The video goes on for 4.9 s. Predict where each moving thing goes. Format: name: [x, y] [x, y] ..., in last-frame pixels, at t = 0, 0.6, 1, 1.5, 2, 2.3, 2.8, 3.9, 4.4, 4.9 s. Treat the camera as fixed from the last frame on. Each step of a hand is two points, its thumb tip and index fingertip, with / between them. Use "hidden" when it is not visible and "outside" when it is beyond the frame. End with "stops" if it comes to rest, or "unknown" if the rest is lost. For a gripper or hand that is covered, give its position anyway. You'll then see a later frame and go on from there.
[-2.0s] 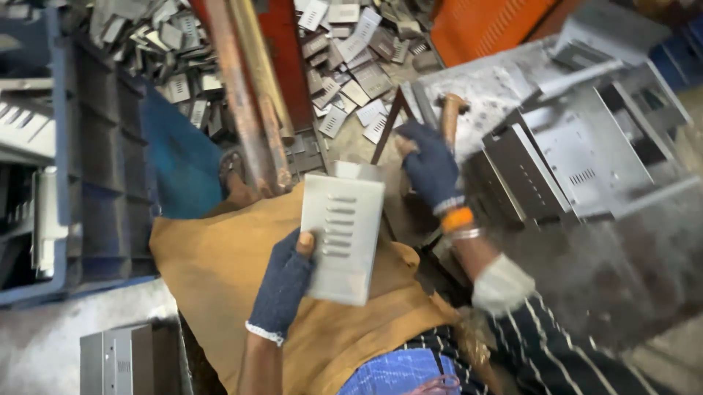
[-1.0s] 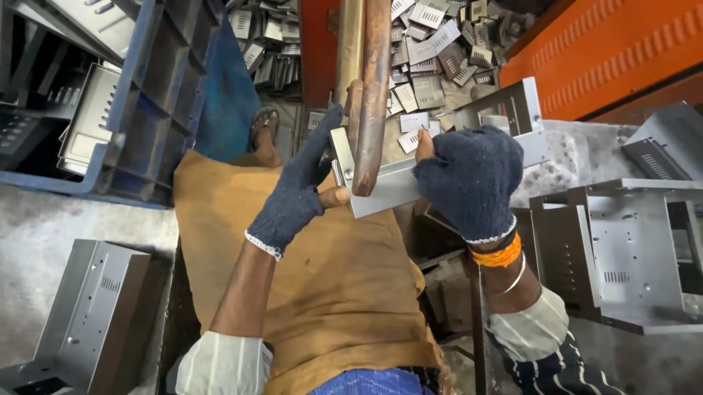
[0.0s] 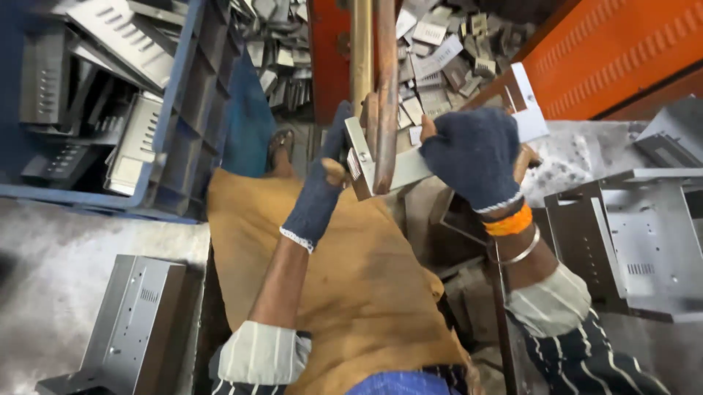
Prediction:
grey sheet-metal chassis with louvered end: [439, 148] [365, 248] [302, 136] [305, 122] [312, 128] [323, 127] [411, 256] outside [617, 235] [617, 235]
grey perforated sheet-metal chassis: [126, 327] [126, 327] [126, 327] [126, 327] [126, 327] [126, 327] [126, 327] [126, 327] [126, 327] [109, 346]
left hand: [362, 167]/[346, 106] [314, 222]/[309, 246] [351, 129]/[319, 137] [352, 121]/[325, 130] [351, 132]/[326, 138] [357, 128]/[336, 135] [448, 247]/[426, 266] [484, 236]/[481, 236] [334, 226]/[337, 207] [170, 342]/[145, 346]
right hand: [422, 119]/[437, 136] [449, 212]/[442, 196] [380, 188]/[405, 127] [384, 182]/[410, 127] [385, 190]/[405, 130] [431, 165]/[407, 126] [496, 209]/[465, 225] [643, 232]/[686, 227] [395, 216]/[401, 215] [235, 321]/[215, 308]

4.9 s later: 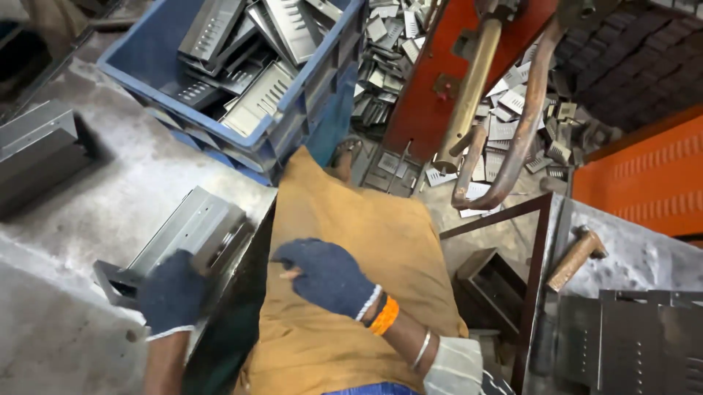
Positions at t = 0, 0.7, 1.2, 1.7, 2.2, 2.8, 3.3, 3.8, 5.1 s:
grey perforated sheet-metal chassis: [176, 247] [334, 179] [363, 144] [657, 197] [549, 208] [563, 194] [612, 154] [591, 133] [614, 157]
louvered metal end panel: [259, 99] [259, 99] [274, 72] [225, 119] [403, 221] [422, 207] [460, 164] [462, 137] [507, 229]
left hand: [209, 270]/[189, 263] [248, 98]/[235, 75] [266, 76]/[257, 73] [259, 131]/[278, 117] [387, 202]/[416, 215] [415, 182]/[438, 186] [479, 208]/[440, 144] [482, 179]/[449, 118] [472, 182]/[480, 174]
right hand: [289, 276]/[277, 256] [354, 245]/[384, 240] [380, 248]/[409, 245] [638, 234]/[634, 214] [500, 265]/[507, 243] [499, 246]/[513, 227] [539, 208]/[539, 190] [531, 185]/[531, 170] [566, 200]/[574, 183]

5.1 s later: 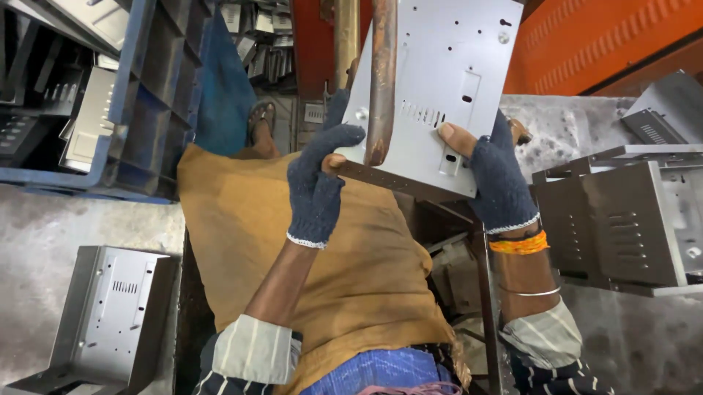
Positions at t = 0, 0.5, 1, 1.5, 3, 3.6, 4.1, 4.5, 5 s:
grey perforated sheet-metal chassis: [431, 93] [430, 93] [425, 85] [421, 70] [409, 71] [399, 95] [419, 142] [430, 134] [421, 121]
louvered metal end panel: [401, 184] [403, 188] [419, 178] [419, 179] [408, 176] [373, 182] [335, 149] [338, 150] [333, 144]
left hand: [339, 154]/[351, 138] [340, 161]/[351, 145] [384, 179]/[351, 124] [375, 181]/[334, 125] [357, 176]/[340, 132] [352, 179]/[307, 146] [347, 168]/[321, 94] [350, 177]/[328, 93] [345, 159]/[325, 94]
right hand: [446, 130]/[452, 105] [442, 138]/[455, 101] [461, 110]/[456, 75] [455, 109]/[454, 71] [454, 109]/[443, 75] [431, 140]/[435, 115] [392, 122]/[412, 148] [393, 119]/[417, 146] [379, 113]/[397, 130]

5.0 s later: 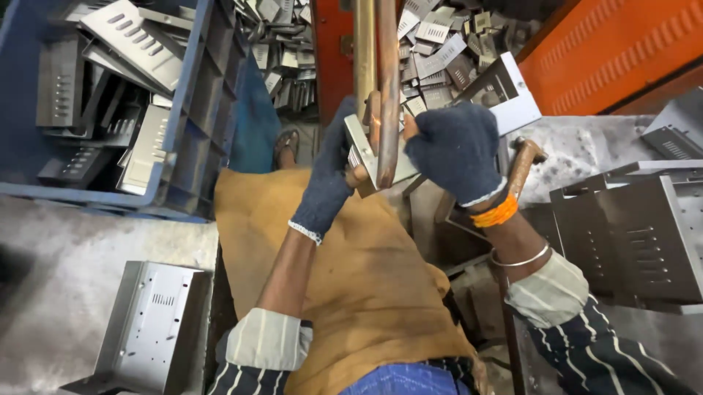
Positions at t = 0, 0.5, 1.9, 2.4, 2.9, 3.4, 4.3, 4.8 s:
grey perforated sheet-metal chassis: [439, 132] [339, 248] [322, 142] [308, 149] [621, 282] outside [645, 236] [645, 236]
louvered metal end panel: [358, 154] [336, 245] [406, 162] [399, 161] hidden hidden hidden hidden
grey perforated sheet-metal chassis: [152, 327] [152, 327] [152, 327] [152, 327] hidden hidden [136, 343] [44, 333]
left hand: [370, 167]/[350, 110] [257, 242]/[276, 231] [360, 151]/[341, 146] [355, 153]/[334, 151] [617, 338]/[598, 301] [534, 263]/[527, 257] [177, 344]/[167, 344] [103, 345]/[53, 354]
right hand: [401, 124]/[417, 139] [427, 225]/[419, 226] [387, 192]/[407, 132] [429, 156]/[404, 131] [668, 231]/[635, 257] outside [257, 309]/[227, 297] [188, 311]/[176, 278]

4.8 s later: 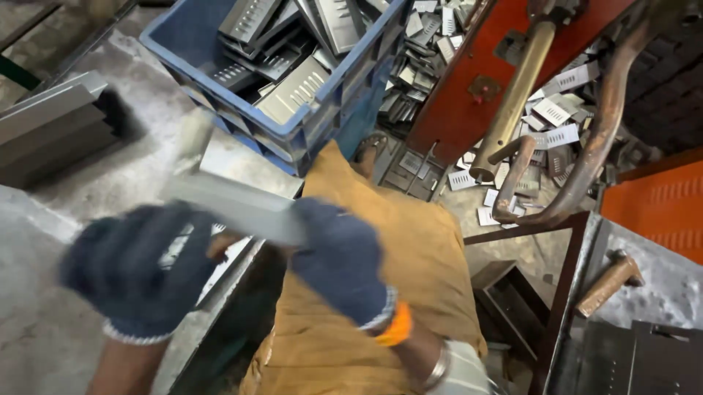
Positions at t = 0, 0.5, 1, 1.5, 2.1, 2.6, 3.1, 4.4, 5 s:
grey perforated sheet-metal chassis: [231, 197] [419, 141] [396, 121] outside [604, 227] [609, 229] [648, 190] [630, 168] [634, 175]
louvered metal end panel: [294, 92] [294, 92] [306, 76] [300, 89] [457, 224] [480, 215] [522, 175] [524, 153] [519, 159]
left hand: [230, 232]/[206, 218] [287, 99]/[276, 87] [294, 84]/[287, 77] [335, 138]/[328, 103] [428, 196]/[443, 226] [452, 190]/[475, 200] [512, 226]/[477, 155] [513, 197]/[473, 136] [512, 202]/[476, 137]
right hand: [286, 242]/[296, 208] [408, 214]/[435, 226] [391, 208]/[420, 211] [683, 253]/[698, 236] [538, 273]/[554, 249] [535, 269]/[549, 250] [569, 228]/[580, 205] [568, 197]/[562, 181] [567, 204]/[574, 186]

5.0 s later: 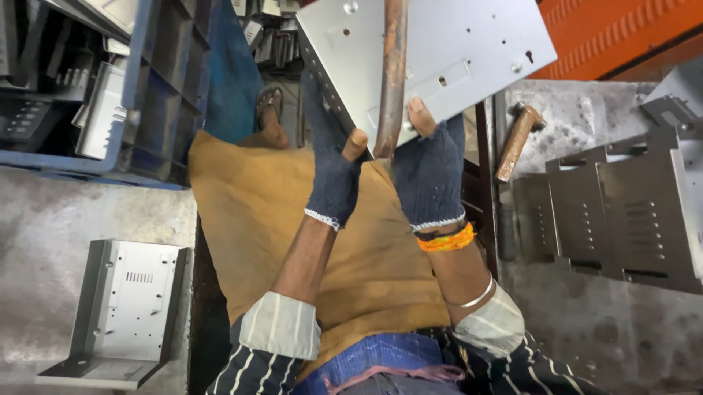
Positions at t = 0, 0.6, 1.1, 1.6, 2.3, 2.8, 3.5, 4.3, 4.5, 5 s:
grey perforated sheet-metal chassis: [426, 60] [434, 91] [456, 81] [451, 72] [447, 59] [395, 63] [377, 62] [458, 127] [461, 121] [456, 126]
louvered metal end panel: [327, 93] [378, 180] [420, 178] [425, 176] [442, 168] [402, 167] [355, 166] [364, 140] [363, 139] [358, 146]
left hand: [363, 136]/[311, 76] [309, 126]/[323, 92] [357, 152]/[371, 121] [357, 146]/[367, 128] [391, 170]/[370, 115] [337, 179]/[321, 131] [306, 147]/[306, 138] [379, 164]/[355, 82] [377, 164]/[357, 82] [332, 124]/[359, 93]
right hand: [416, 108]/[422, 82] [468, 137]/[457, 101] [491, 119]/[482, 96] [494, 105]/[489, 70] [494, 81]/[475, 58] [445, 95]/[436, 66] [440, 96]/[429, 74] [421, 110]/[444, 138] [418, 111]/[440, 139] [415, 127]/[431, 139]

